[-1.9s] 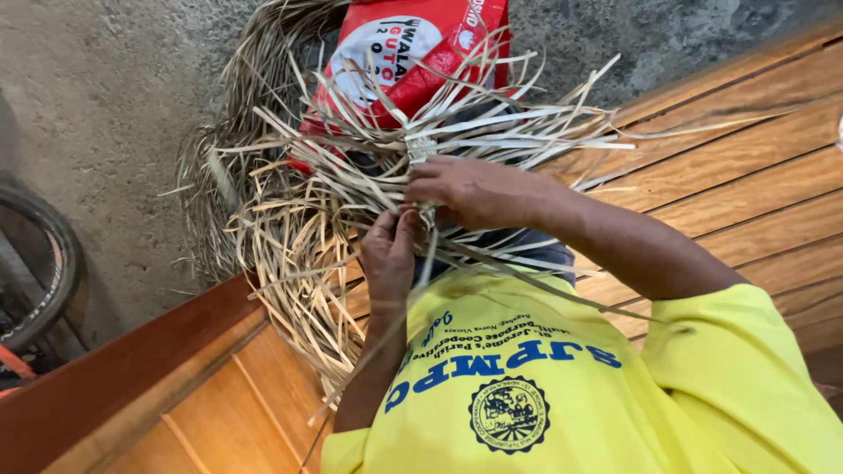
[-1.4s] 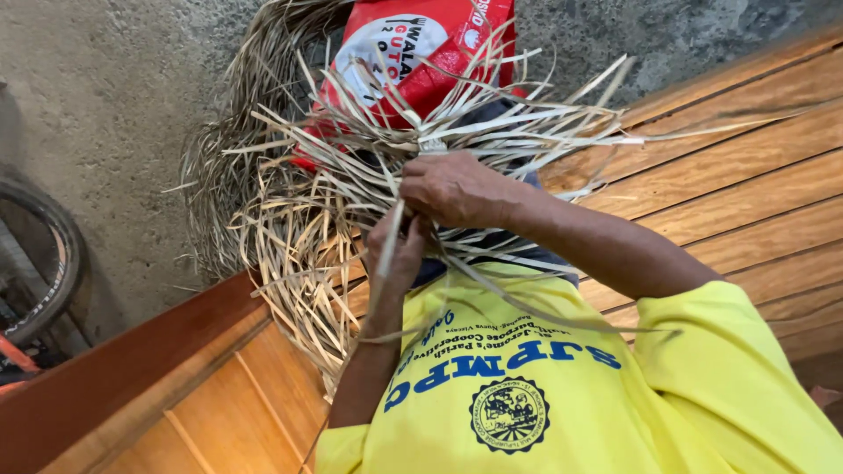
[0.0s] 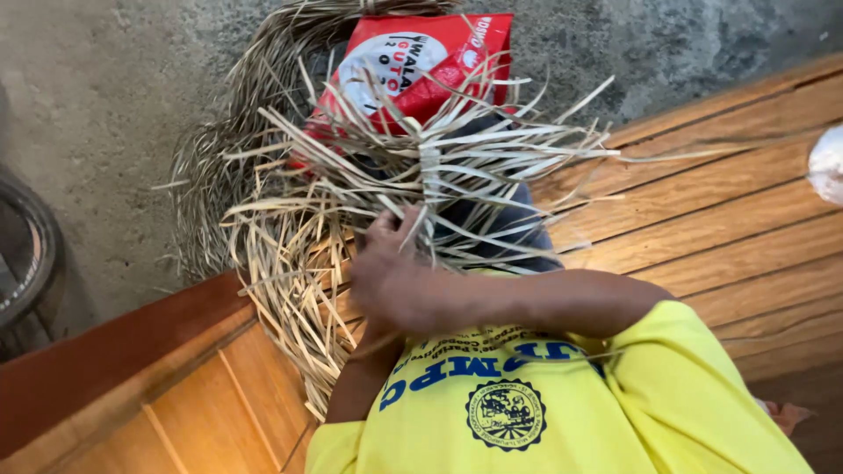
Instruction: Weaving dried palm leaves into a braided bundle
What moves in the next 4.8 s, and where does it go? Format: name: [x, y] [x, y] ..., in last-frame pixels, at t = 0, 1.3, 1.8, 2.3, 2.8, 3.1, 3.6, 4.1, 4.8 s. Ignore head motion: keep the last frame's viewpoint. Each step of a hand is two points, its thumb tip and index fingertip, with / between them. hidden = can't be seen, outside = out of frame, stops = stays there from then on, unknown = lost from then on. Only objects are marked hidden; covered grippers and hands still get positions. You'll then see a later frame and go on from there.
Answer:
left hand: [419, 231]/[418, 215] [409, 234]/[399, 246] [406, 242]/[409, 239] [400, 240]/[409, 238] [405, 237]/[409, 233] [406, 232]/[405, 231] [402, 234]/[409, 224] [406, 232]/[414, 227] [417, 238]/[420, 239]
right hand: [363, 299]/[375, 300] [408, 222]/[405, 216] [419, 236]/[396, 240] [431, 223]/[394, 210] [379, 163]/[378, 165] [405, 223]/[411, 215] [414, 236]/[401, 223] [421, 212]/[405, 209] [410, 224]/[423, 212]

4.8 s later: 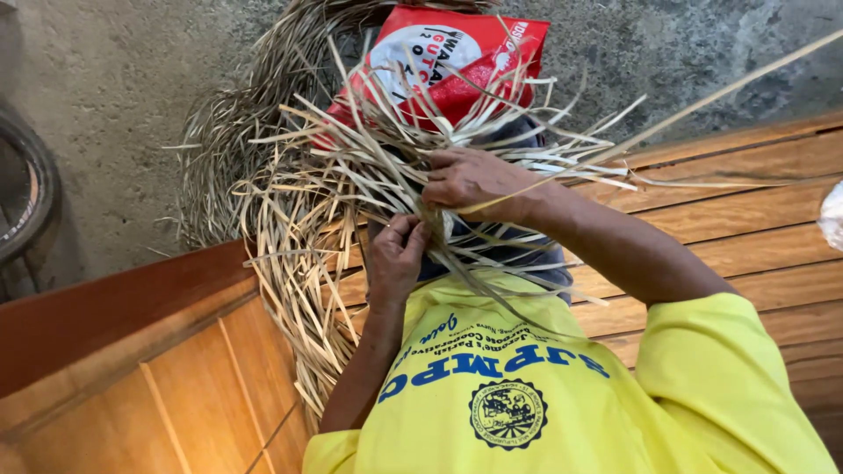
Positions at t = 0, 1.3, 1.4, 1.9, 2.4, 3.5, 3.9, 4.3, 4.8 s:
partly woven bundle of dried palm leaves: [436, 184] [447, 186] stops
left hand: [429, 226]/[431, 229] [431, 226]/[427, 222] [434, 229]/[434, 229] [430, 233]/[439, 232] [441, 239]/[451, 229] [443, 231]/[443, 231] [433, 225]/[438, 224] [443, 223]/[449, 223] [440, 224]/[444, 224]
right hand: [427, 210]/[439, 200] [435, 223]/[444, 212] [435, 222]/[444, 212] [442, 234]/[448, 232] [443, 227]/[445, 234] [434, 215]/[427, 216] [448, 218]/[446, 225] [453, 218]/[439, 216] [430, 206]/[435, 202]

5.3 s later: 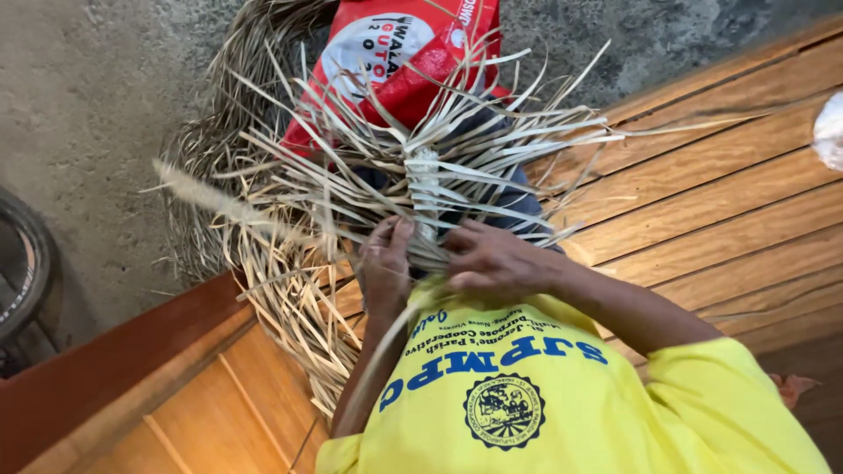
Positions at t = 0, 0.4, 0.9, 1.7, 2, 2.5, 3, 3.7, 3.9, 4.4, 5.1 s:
partly woven bundle of dried palm leaves: [423, 192] [426, 192] [448, 194] [463, 193] [471, 160] [428, 189] [422, 182] [465, 175] [468, 170] [459, 167] [448, 181]
left hand: [403, 219]/[408, 220] [411, 228]/[420, 228] [444, 242]/[446, 248] [443, 215]/[437, 224] [431, 203]/[428, 199] [402, 220]/[404, 225] [411, 220]/[411, 216] [446, 204]/[447, 195] [447, 210]/[441, 192] [447, 197]/[427, 176] [427, 230]/[415, 231]
right hand: [459, 282]/[453, 278] [607, 234]/[620, 219] [455, 191]/[462, 142] [474, 213]/[480, 158] [480, 188]/[495, 151] [590, 255]/[595, 237] [714, 343]/[723, 342] [463, 211]/[455, 197] [465, 218]/[462, 210] [375, 354]/[356, 344] [464, 203]/[461, 190]

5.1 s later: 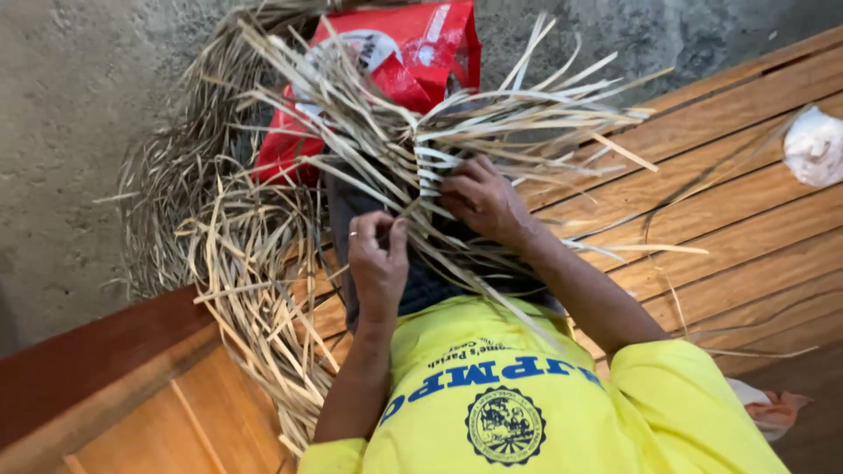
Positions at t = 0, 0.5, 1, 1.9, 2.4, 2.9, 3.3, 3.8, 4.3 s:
left hand: [403, 219]/[392, 221] [403, 218]/[405, 215] [402, 208]/[400, 206] [404, 210]/[407, 196] [407, 198]/[413, 192] [404, 196]/[405, 185] [407, 190]/[411, 185] [411, 193]/[409, 184] [312, 173]/[310, 169]
right hand: [440, 197]/[437, 184] [431, 211]/[420, 200] [389, 193]/[378, 170] [416, 202]/[423, 209] [405, 191]/[409, 191] [407, 195]/[419, 191] [418, 200]/[419, 198] [392, 195]/[411, 179] [439, 243]/[430, 207]

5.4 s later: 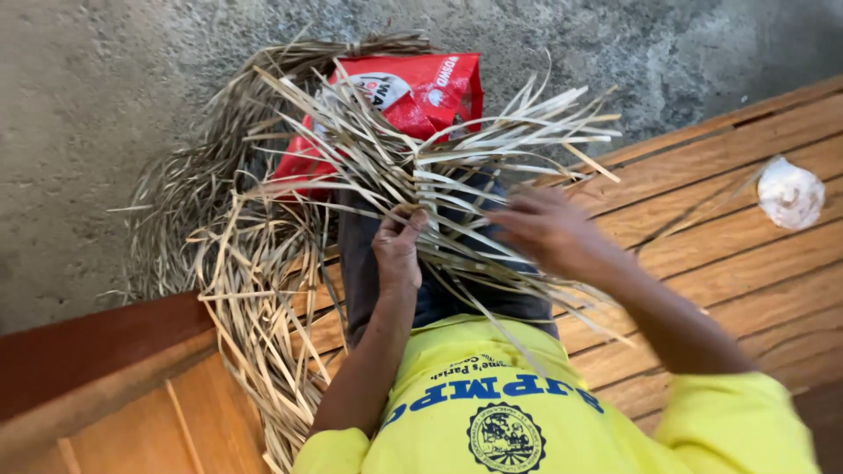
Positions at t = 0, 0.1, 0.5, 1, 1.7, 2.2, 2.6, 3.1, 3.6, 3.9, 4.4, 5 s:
left hand: [423, 211]/[414, 209] [423, 214]/[416, 210] [408, 212]/[398, 205] [436, 294]/[434, 285] [408, 237]/[408, 239] [417, 238]/[416, 233] [411, 232]/[417, 224] [420, 227]/[424, 222] [428, 227]/[422, 224] [416, 222]/[418, 217] [422, 220]/[427, 218] [410, 217]/[411, 212]
right hand: [504, 236]/[494, 220] [440, 225]/[432, 208] [405, 231]/[401, 224] [519, 451]/[495, 435] [432, 217]/[432, 214] [413, 226]/[403, 217] [427, 239]/[418, 237] [433, 233]/[423, 230] [406, 221]/[412, 215] [421, 222]/[425, 220] [424, 223]/[417, 215] [408, 218]/[421, 208]

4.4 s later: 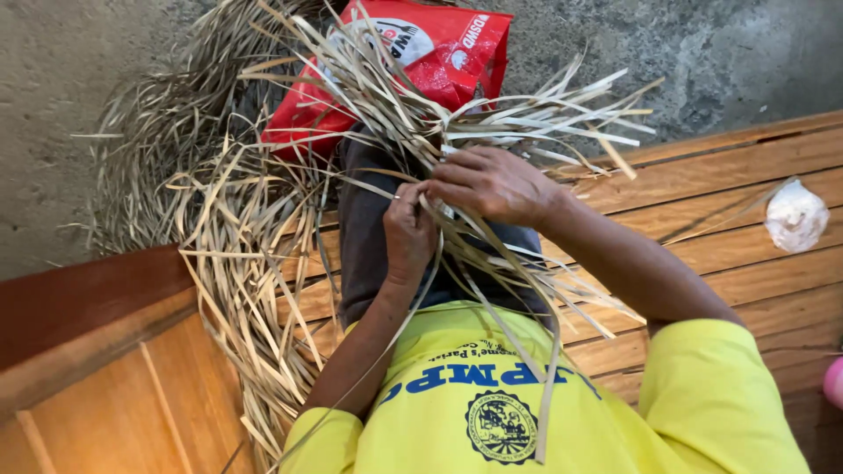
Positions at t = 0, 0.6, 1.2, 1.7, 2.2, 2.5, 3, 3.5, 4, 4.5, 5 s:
partly woven bundle of dried palm leaves: [444, 171] [437, 172] [431, 172] [433, 171] [438, 172] [443, 164] [430, 160] [429, 164] [425, 168] [426, 175] [425, 167]
left hand: [429, 194]/[434, 192] [416, 188]/[417, 183] [418, 182]/[412, 175] [410, 192]/[404, 184] [430, 186]/[428, 191] [443, 178]/[435, 171] [430, 172]/[409, 161] [432, 259]/[424, 250] [409, 193]/[402, 193] [406, 194]/[402, 191] [407, 187]/[403, 184]
right hand: [439, 199]/[430, 188] [421, 191]/[434, 181] [436, 200]/[436, 195] [433, 213]/[445, 196] [611, 293]/[609, 273] [540, 226]/[532, 217] [422, 181]/[426, 174] [418, 244]/[408, 232] [454, 178]/[462, 168] [408, 130]/[402, 115] [405, 185]/[414, 178]

